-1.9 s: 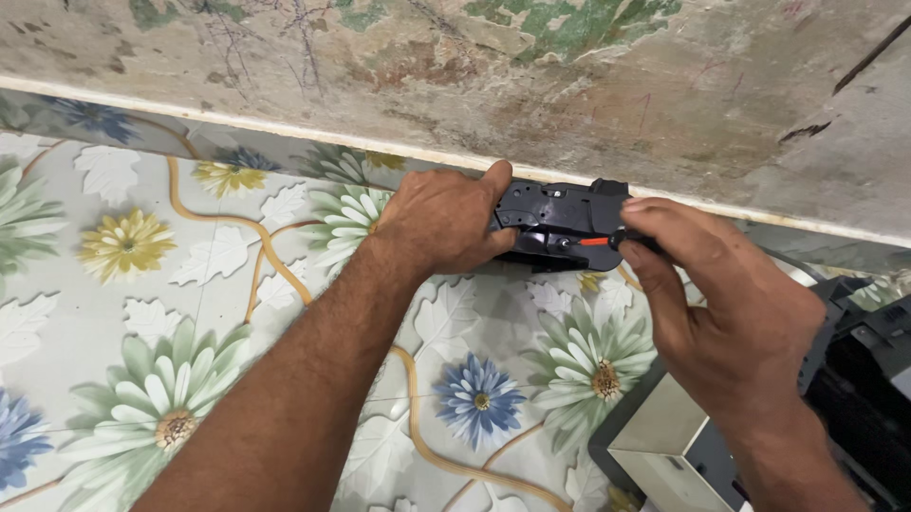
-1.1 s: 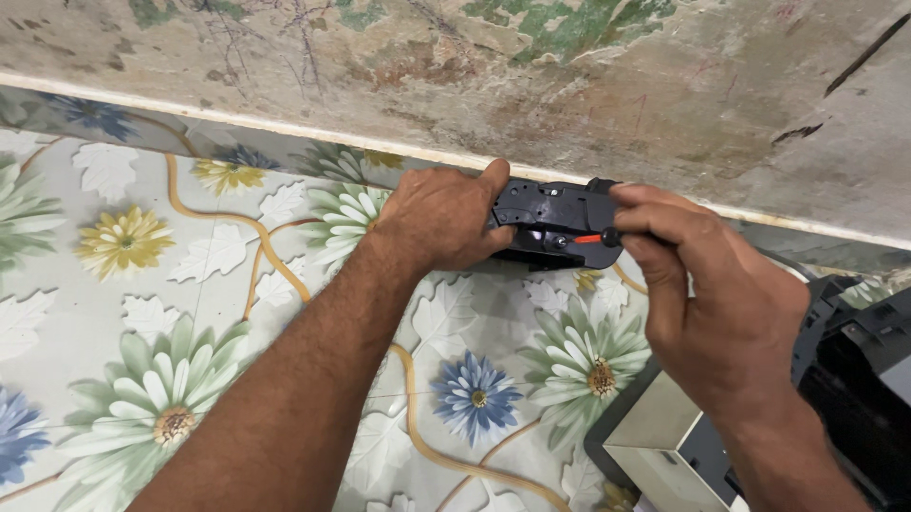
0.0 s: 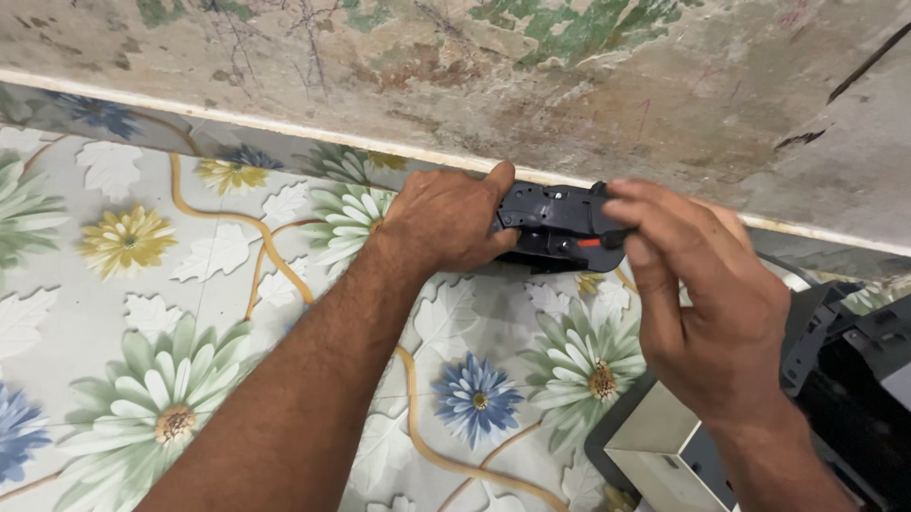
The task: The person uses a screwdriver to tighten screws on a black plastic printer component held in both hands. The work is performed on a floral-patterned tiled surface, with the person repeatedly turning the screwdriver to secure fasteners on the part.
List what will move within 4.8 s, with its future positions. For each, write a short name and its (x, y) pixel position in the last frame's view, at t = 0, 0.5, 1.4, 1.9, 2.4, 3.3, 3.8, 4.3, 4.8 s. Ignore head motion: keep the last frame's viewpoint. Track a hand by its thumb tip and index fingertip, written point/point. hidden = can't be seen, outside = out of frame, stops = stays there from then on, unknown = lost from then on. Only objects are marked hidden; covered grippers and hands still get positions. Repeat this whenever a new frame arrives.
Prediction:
orange and black screwdriver: (612, 239) (622, 234) (615, 235) (609, 239) (635, 233) (625, 230) (620, 232) stops
right hand: (625, 229)/(616, 204) (640, 233)/(637, 198) (628, 238)/(633, 199) (618, 230)/(624, 201) (657, 230)/(653, 196) (630, 228)/(637, 198) (625, 242)/(638, 202) (638, 224)/(638, 178) (634, 226)/(647, 186)

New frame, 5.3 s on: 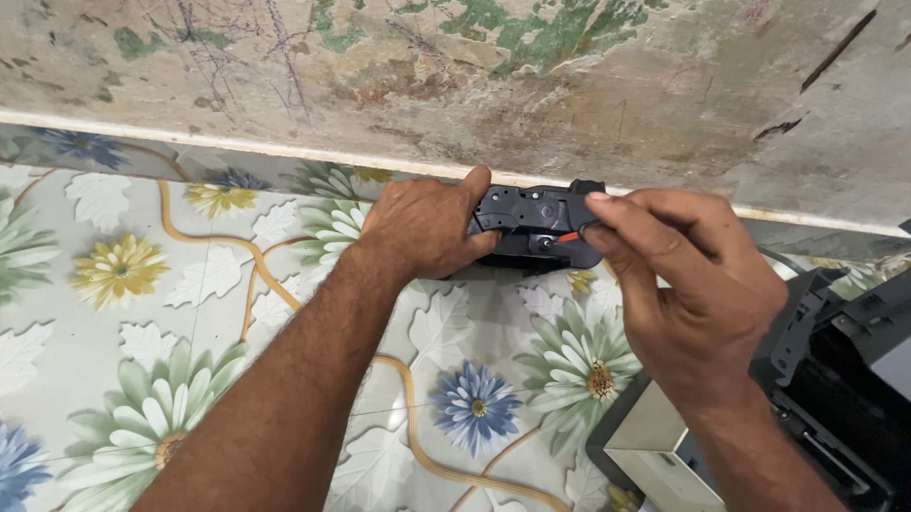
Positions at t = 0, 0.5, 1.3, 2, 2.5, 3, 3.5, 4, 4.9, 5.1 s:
orange and black screwdriver: (585, 232) (592, 231) (601, 228) (599, 223) (607, 229) (618, 173) (562, 173) (537, 188) (560, 178) (566, 179)
left hand: (491, 239)/(466, 201) (490, 239)/(467, 200) (491, 242)/(465, 204) (490, 242)/(463, 196) (491, 243)/(459, 206) (495, 248)/(459, 207) (487, 256)/(459, 212) (492, 263)/(456, 224) (472, 289)/(439, 218) (483, 293)/(442, 227)
right hand: (595, 237)/(598, 198) (579, 250)/(606, 198) (609, 217)/(621, 177) (629, 222)/(632, 171) (628, 228)/(659, 183) (667, 160)/(702, 159) (591, 191)/(590, 192) (555, 217)/(541, 185) (582, 194)/(594, 183) (590, 192)/(609, 181)

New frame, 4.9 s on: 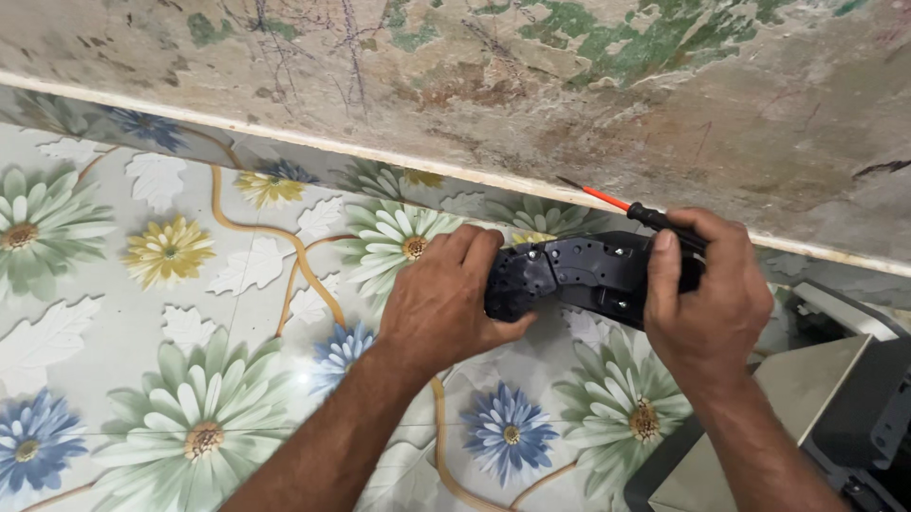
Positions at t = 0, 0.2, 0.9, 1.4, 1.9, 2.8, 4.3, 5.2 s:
orange and black screwdriver: (639, 213) (649, 218) (631, 265) (624, 253) (602, 251) (580, 243) (583, 236) (577, 234)
left hand: (527, 323)/(498, 243) (539, 328)/(501, 253) (545, 342)/(493, 256) (546, 339)/(495, 259) (545, 337)/(495, 259) (542, 328)/(493, 253) stops
right hand: (664, 234)/(679, 224) (676, 235)/(702, 226) (656, 256)/(697, 231) (642, 240)/(678, 222) (601, 256)/(637, 206) (581, 237)/(601, 210) (583, 216)/(600, 192) (570, 232)/(578, 195)

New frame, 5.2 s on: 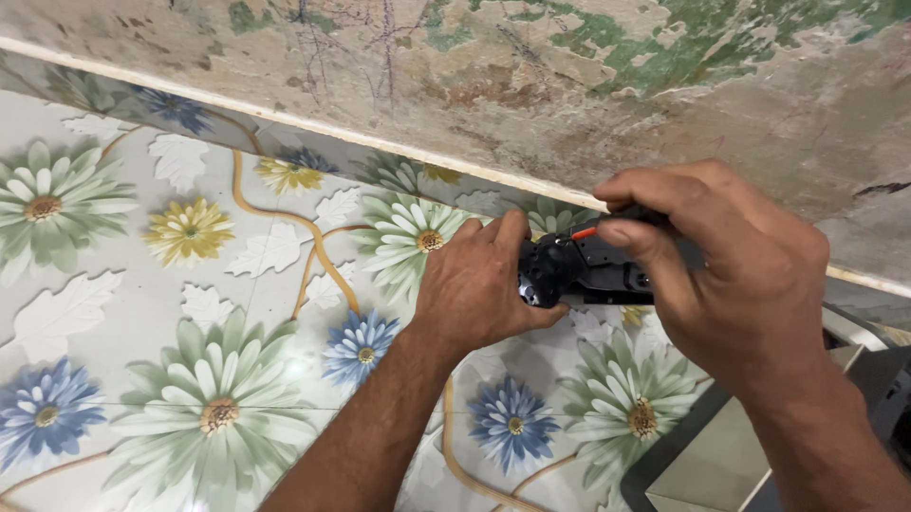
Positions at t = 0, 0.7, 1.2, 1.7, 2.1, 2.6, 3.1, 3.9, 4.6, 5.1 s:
orange and black screwdriver: (609, 223) (616, 218) (613, 221) (611, 227) (606, 212) (603, 215) (585, 223) (576, 234) (631, 247) (630, 246)
right hand: (602, 222)/(614, 187) (618, 191)/(633, 181) (619, 196)/(639, 191) (632, 201)/(634, 201) (606, 188)/(612, 166) (610, 190)/(585, 187) (682, 159)/(653, 207) (656, 185)/(646, 245) (640, 253)/(663, 235) (633, 255)/(664, 228)

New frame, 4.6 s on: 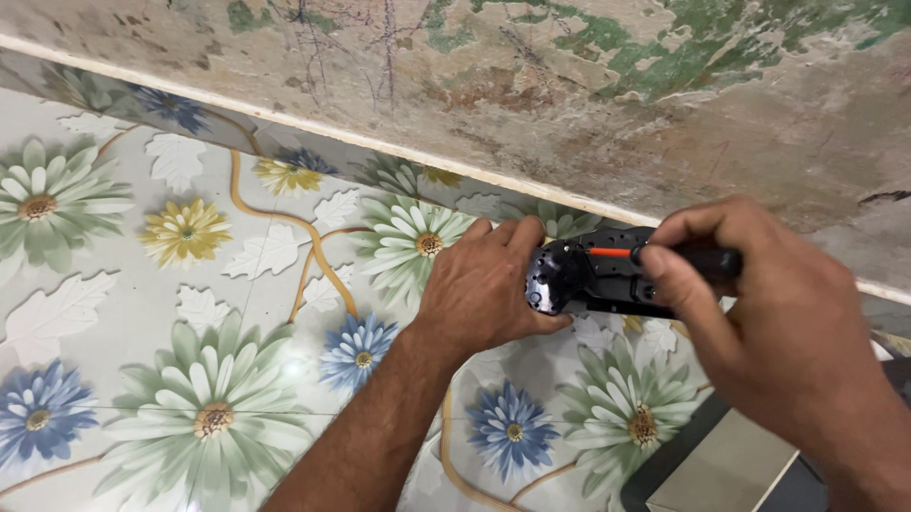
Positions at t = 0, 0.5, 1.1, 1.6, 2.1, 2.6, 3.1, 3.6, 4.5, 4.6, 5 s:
black plastic toner cartridge: (618, 273) (615, 283) (618, 322) (621, 315) (617, 322) (617, 319) (615, 319) (611, 320) (593, 319) (606, 318) (610, 319)
orange and black screwdriver: (645, 256) (645, 257) (698, 271) (839, 319) (691, 300) (658, 297) (648, 295) (625, 281) (579, 275) (595, 266) (605, 267)
left hand: (563, 326)/(533, 249) (571, 324)/(524, 243) (556, 370)/(512, 282) (555, 365)/(513, 285) (554, 370)/(512, 288) (555, 368)/(512, 288) (553, 368)/(511, 291) (555, 366)/(513, 289) (559, 366)/(517, 290) stops
right hand: (654, 264)/(679, 244) (649, 267)/(681, 238) (729, 262)/(792, 235) (891, 309)/outside (709, 296)/(789, 266) (660, 290)/(727, 262) (642, 302)/(695, 262) (627, 280)/(668, 246) (563, 261)/(586, 243) (578, 254)/(598, 223) (591, 240)/(607, 213)

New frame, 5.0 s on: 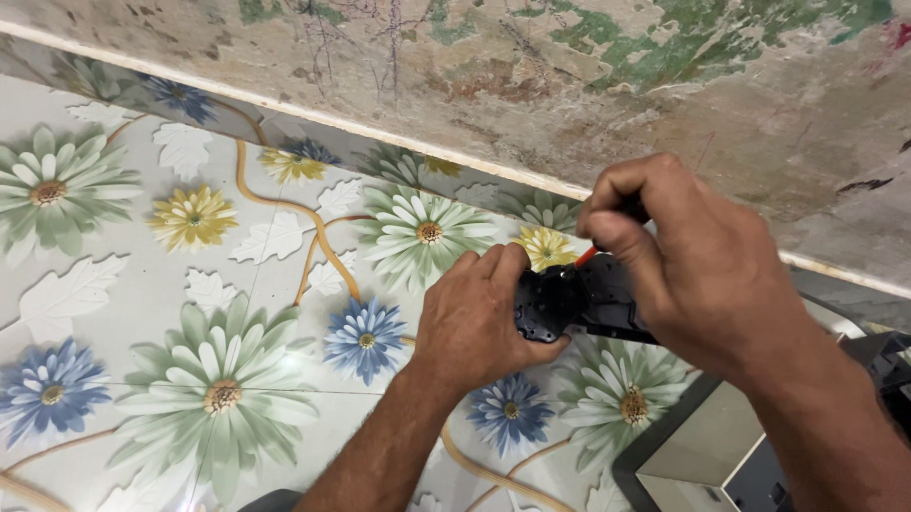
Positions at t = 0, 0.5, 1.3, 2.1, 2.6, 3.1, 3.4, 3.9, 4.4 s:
orange and black screwdriver: (601, 243) (624, 254) (585, 252) (594, 245) (643, 233) (643, 248) (641, 255) (618, 254) (617, 247)
left hand: (561, 345)/(519, 271) (559, 335)/(517, 262) (558, 331)/(516, 267) (559, 332)/(521, 269) (563, 338)/(523, 271) (559, 339)/(523, 268) (558, 337)/(524, 266) (562, 338)/(541, 243) (560, 336)/(565, 258)
right hand: (588, 217)/(603, 193) (630, 210)/(638, 222) (687, 203)/(643, 263) (714, 169)/(699, 243) (701, 189)/(680, 191) (657, 248)/(706, 217) (652, 255)/(704, 226) (634, 258)/(651, 233) (646, 213)/(613, 222)

